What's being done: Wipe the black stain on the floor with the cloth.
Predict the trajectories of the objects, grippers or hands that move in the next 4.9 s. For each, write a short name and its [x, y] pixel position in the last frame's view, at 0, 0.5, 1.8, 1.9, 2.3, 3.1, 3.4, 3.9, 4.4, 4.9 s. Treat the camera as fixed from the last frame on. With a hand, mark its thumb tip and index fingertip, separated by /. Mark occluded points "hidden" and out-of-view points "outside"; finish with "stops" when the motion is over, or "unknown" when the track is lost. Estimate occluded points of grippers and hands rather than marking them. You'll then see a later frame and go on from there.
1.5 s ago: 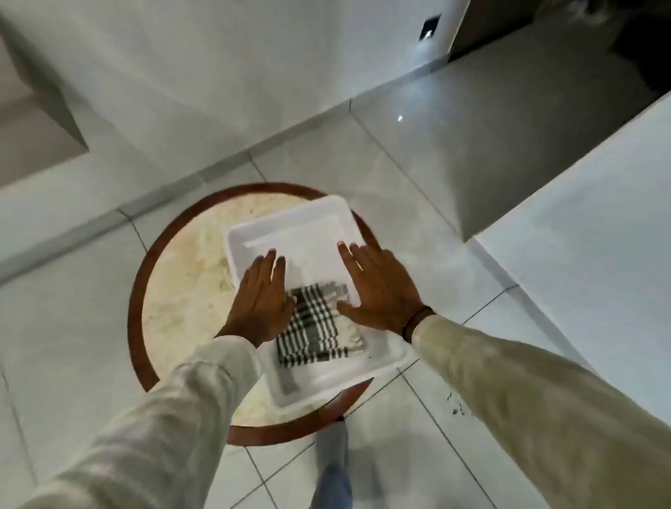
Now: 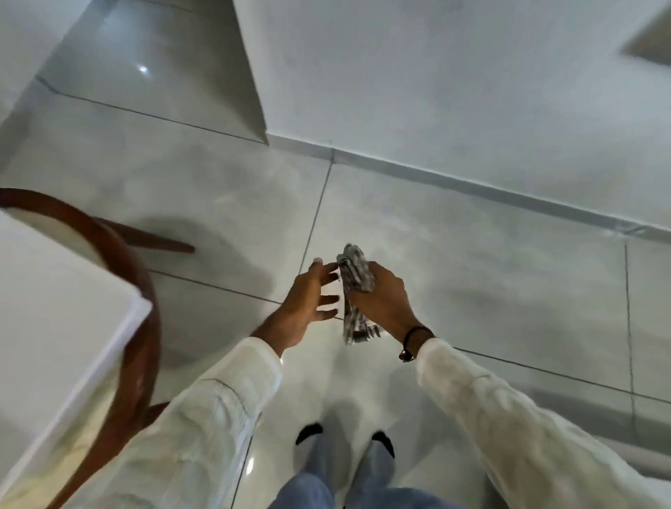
black and white checkered cloth: [356, 294] [369, 293] [358, 292] [368, 295] [365, 293] [346, 282] [346, 295] [348, 293] [360, 285] [385, 295]
left hand: [321, 259]/[344, 266] [324, 294]/[318, 276] stops
right hand: [349, 289]/[357, 285] [363, 308]/[373, 301] [358, 307]/[358, 290] [369, 310]/[368, 292] [367, 307]/[365, 290] [349, 296]/[345, 280] [349, 307]/[343, 290] [346, 306]/[346, 288] [352, 297]/[359, 279] [377, 307]/[387, 291]

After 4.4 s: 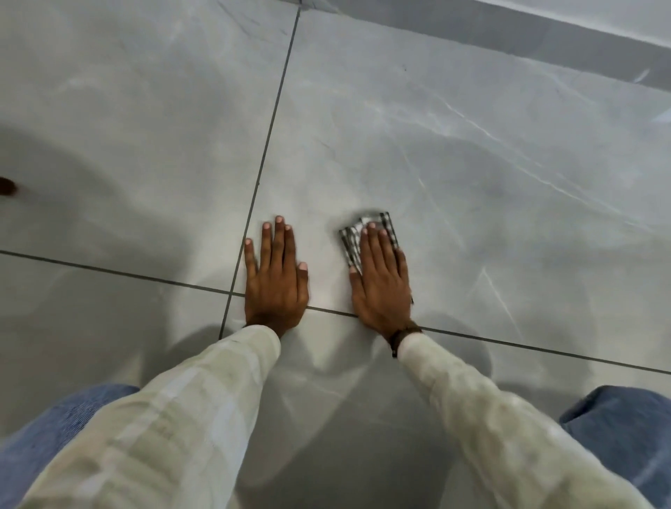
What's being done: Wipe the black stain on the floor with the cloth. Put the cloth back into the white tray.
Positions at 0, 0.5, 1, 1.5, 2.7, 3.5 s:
black and white checkered cloth: [369, 241] [419, 260] [346, 264] [350, 306] hidden hidden
left hand: [297, 263]/[282, 225] [297, 263]/[282, 227] [298, 264]/[284, 227] [304, 269]/[299, 265] unknown
right hand: [356, 267]/[368, 231] [407, 284]/[424, 252] [336, 292]/[344, 255] [354, 291]/[356, 292] unknown

